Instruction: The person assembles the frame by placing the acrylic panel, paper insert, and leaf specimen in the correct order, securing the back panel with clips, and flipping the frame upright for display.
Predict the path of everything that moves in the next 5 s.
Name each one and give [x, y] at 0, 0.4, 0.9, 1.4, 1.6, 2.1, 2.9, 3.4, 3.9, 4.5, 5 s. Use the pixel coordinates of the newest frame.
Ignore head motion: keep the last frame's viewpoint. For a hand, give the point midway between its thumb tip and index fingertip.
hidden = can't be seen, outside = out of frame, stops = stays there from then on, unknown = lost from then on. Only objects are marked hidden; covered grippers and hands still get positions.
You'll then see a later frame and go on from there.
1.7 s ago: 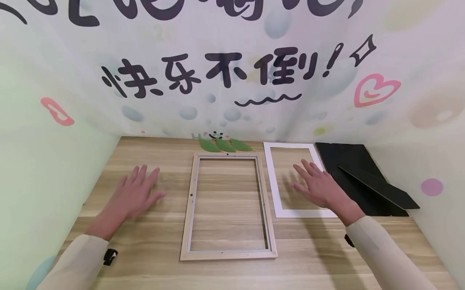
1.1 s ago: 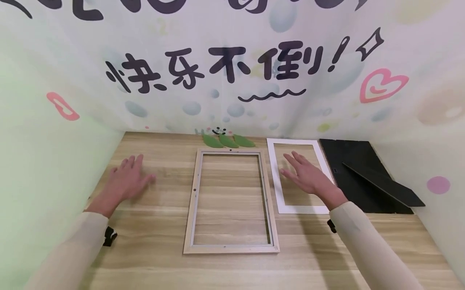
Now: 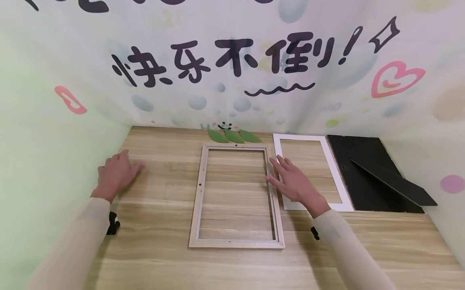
clear acrylic panel: [150, 184] [150, 184] [150, 184] [150, 184] [150, 184] [150, 182] [148, 179] [147, 174] [147, 160] [145, 149] [152, 145]
left hand: [136, 157] [131, 157] [130, 160] [131, 163] [133, 166] [126, 162] [121, 159] [121, 156] [120, 151] [116, 138] [123, 132]

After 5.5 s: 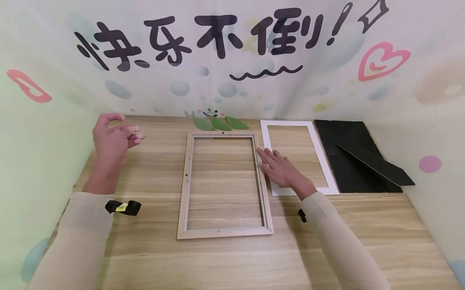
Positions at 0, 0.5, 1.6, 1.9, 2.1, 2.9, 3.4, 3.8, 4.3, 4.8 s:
clear acrylic panel: [158, 134] [187, 136] [221, 151] [224, 155] [224, 157] [222, 165] [223, 166] [222, 170] stops
left hand: [130, 123] [155, 128] [189, 142] [191, 147] [190, 150] [191, 158] [191, 162] [190, 166] stops

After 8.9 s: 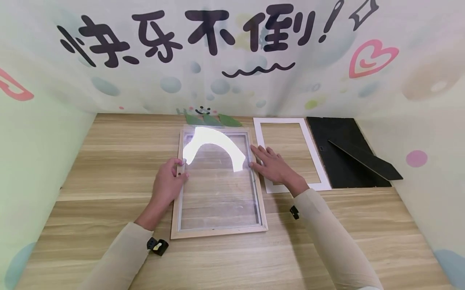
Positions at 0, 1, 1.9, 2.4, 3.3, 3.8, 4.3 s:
left hand: [185, 169] [185, 165] [183, 163] [185, 162] [185, 157] stops

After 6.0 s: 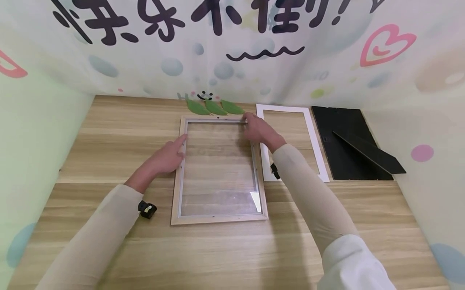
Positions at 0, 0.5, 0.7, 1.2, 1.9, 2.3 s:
left hand: [185, 142] [185, 139] [186, 130] [185, 124] stops

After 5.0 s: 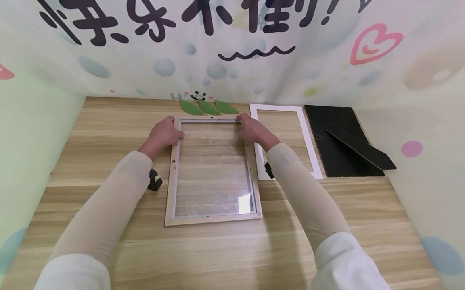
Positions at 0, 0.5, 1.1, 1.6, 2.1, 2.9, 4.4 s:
right hand: [240, 124] [241, 123] [268, 105] [296, 108] [308, 126] [310, 137] [308, 138]

